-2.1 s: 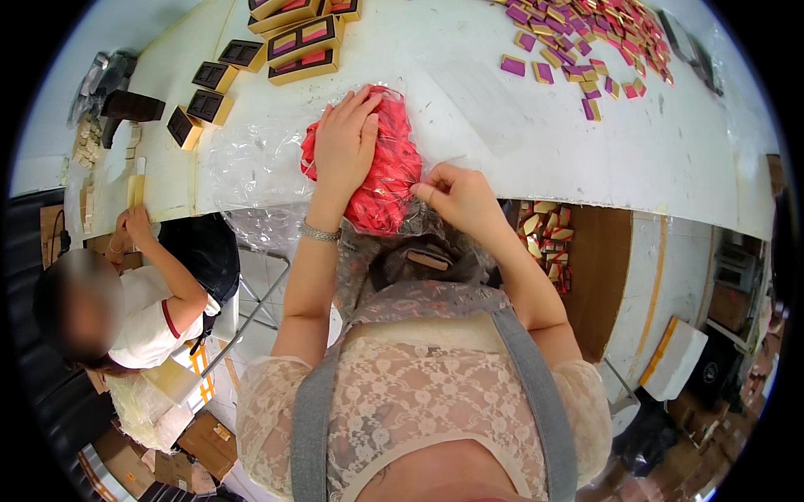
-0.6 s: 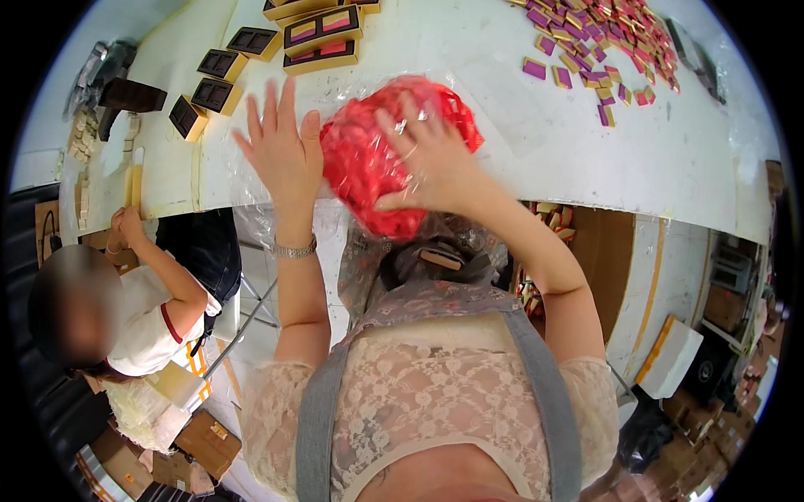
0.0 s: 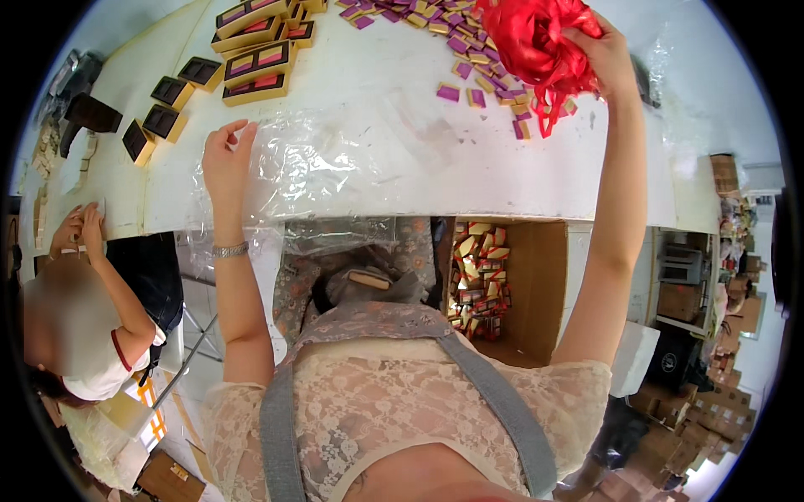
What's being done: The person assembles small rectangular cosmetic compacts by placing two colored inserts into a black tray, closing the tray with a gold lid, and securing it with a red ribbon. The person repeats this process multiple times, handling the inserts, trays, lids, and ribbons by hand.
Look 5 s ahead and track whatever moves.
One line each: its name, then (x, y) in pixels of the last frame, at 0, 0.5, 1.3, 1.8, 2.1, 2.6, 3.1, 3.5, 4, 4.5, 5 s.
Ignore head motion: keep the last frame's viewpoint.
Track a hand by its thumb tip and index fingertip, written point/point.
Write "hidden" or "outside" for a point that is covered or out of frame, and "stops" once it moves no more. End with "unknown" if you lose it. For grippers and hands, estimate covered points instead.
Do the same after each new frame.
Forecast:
bundle of red ribbons: (540, 44) (562, 47) (516, 89) (516, 89) (509, 73) (521, 59) (486, 44) (498, 66) stops
clear plastic bag: (308, 176) (317, 181) (535, 44) (691, 137) (638, 117) stops
gold and black box with two inserts: (259, 63) (259, 63) (259, 63) (259, 63) (259, 63) (259, 63) (256, 63) (336, 144) (329, 139) stops
clear plastic sleeve: (408, 128) (408, 128) (408, 128) (408, 128) (408, 128) (408, 128) (408, 128) (421, 124) (425, 136) (342, 216) (350, 214)
left hand: (251, 131)/(241, 127) (257, 131)/(241, 130) (359, 29)/outside (443, 184)/(460, 148) (457, 112)/(477, 83) (499, 37)/(489, 10) (266, 81)/(256, 57) (317, 156)/(333, 124) (337, 159)/(332, 128) (297, 183)/(307, 187) (330, 204)/(323, 156)
right hand: (568, 20)/(566, 9) outside (497, 151)/(528, 75) (697, 147)/(695, 150) (516, 137)/(530, 98) (544, 45)/(558, 52) (538, 51)/(541, 33) (423, 134)/(445, 116) (412, 111)/(426, 112) (359, 241)/(351, 220) (334, 242)/(360, 183)

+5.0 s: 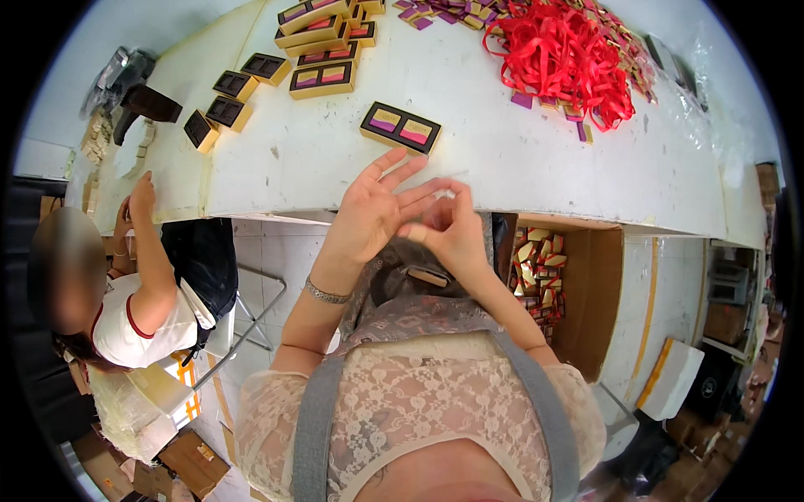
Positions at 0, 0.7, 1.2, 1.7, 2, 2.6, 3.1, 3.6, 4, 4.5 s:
gold and black box with two inserts: (401, 129) (401, 129) (401, 129) (401, 129) (400, 128) (389, 183) (439, 193) (425, 223) stops
clear plastic sleeve: (421, 201) (421, 235) (419, 244) (399, 237) (334, 198) (307, 153) (411, 196) (425, 223) (419, 225) (423, 230)
left hand: (402, 190)/(394, 145) (418, 236)/(402, 208) (410, 242)/(405, 209) (407, 238)/(393, 197) (302, 190)/(300, 150) (264, 141)/(287, 103) (400, 192)/(393, 166) (427, 199)/(416, 173) (427, 215)/(411, 175) (428, 222)/(430, 186)
right hand: (402, 228)/(430, 174) (420, 205)/(418, 198) (427, 223)/(421, 208) (414, 233)/(411, 213) (408, 160)/(413, 116) (397, 224)/(425, 156) (433, 192)/(463, 137) (434, 181)/(440, 169) (426, 181)/(424, 177) (441, 204)/(435, 184)

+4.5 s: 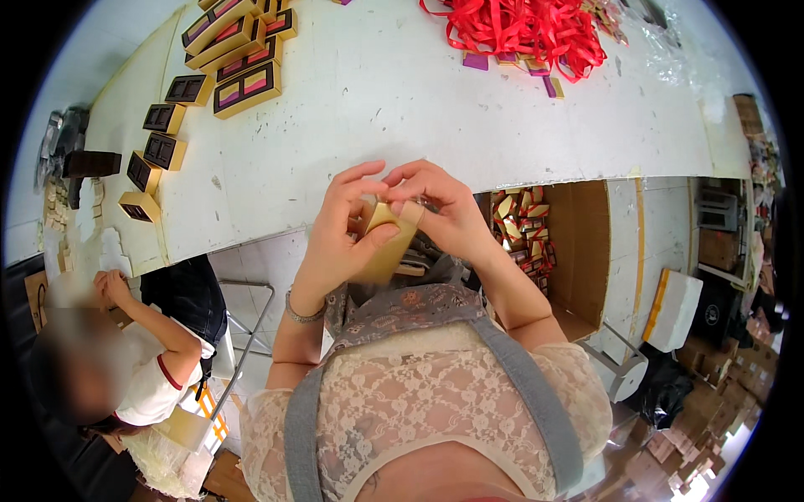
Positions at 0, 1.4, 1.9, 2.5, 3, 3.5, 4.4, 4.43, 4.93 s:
gold and black box with two inserts: (386, 241) (364, 135) (349, 141) (339, 153) (298, 139) (290, 167) (305, 115) (308, 116) (369, 144)
clear plastic sleeve: (386, 241) (365, 135) (350, 140) (340, 153) (298, 139) (290, 167) (305, 115) (308, 116) (369, 143)
red ribbon loop: hidden (428, 67) (377, 111) (339, 123) (307, 131) (315, 131) (319, 142) (321, 142) (370, 139)
left hand: (390, 228)/(384, 190) (366, 106)/(335, 55) (338, 95)/(319, 53) (264, 94)/(322, 73) (230, 92)/(260, 71) (289, 137)/(253, 81) (291, 85)/(251, 92) (295, 87)/(250, 94) (367, 112)/(322, 102)
right hand: (400, 207)/(389, 186) (390, 13)/outside (388, 167)/(366, 131) (369, 155)/(362, 147) (364, 187)/(356, 161) (374, 197)/(358, 171) (366, 153)/(350, 159) (371, 151)/(355, 158) (412, 171)/(420, 122)

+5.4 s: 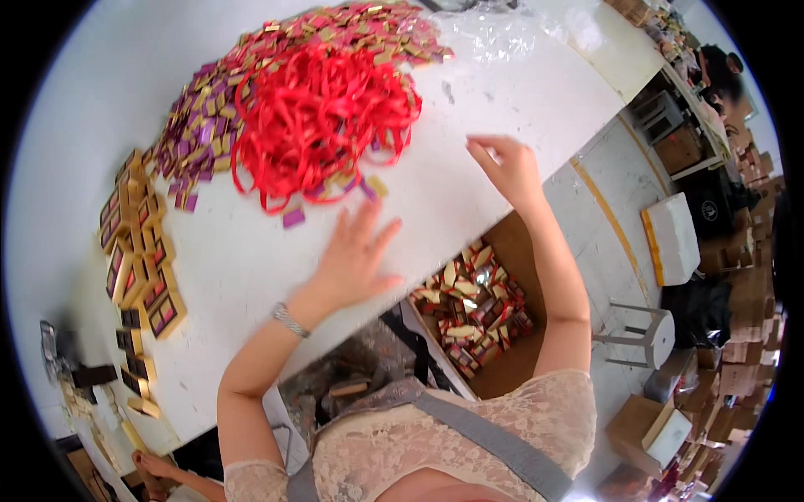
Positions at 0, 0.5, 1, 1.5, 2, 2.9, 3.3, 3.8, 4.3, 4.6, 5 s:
stack of clear plastic sleeves: outside outside (452, 3) (516, 65) (368, 286) (268, 396) (301, 399) (259, 381) (262, 375) (272, 376) (284, 376)
left hand: (398, 276)/(395, 226) (417, 291)/(414, 242) (417, 301)/(416, 256) (421, 282)/(419, 230) (326, 273)/(304, 247) (192, 408)/(209, 361) (243, 392)/(236, 355) (281, 399)/(248, 385) (277, 398)/(239, 390) (281, 393)/(248, 386) (303, 394)/(261, 391)
right hand: (472, 150)/(472, 138) (534, 28)/(538, 19) (448, 11)/(460, 8) (528, 93)/(542, 82) (389, 344)/(397, 312) (278, 410)/(273, 428) (312, 410)/(311, 422) (286, 403)/(283, 399) (292, 391)/(297, 393) (304, 393)/(307, 383) (314, 387)/(316, 387)

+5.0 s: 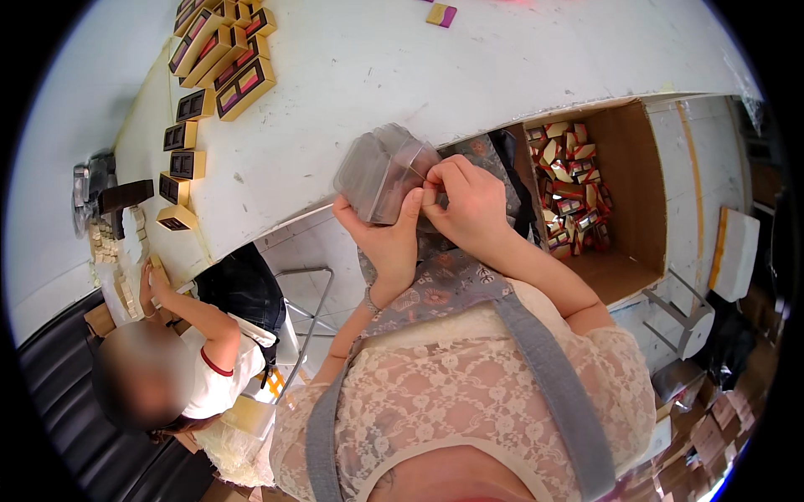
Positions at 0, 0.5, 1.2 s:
stack of clear plastic sleeves: (383, 173) (398, 189) (450, 205)
left hand: (414, 189)/(353, 181) (418, 205)/(368, 178) (463, 231)/(418, 182)
right hand: (432, 183)/(437, 181) (458, 217)/(457, 209) (453, 136)/(454, 135)

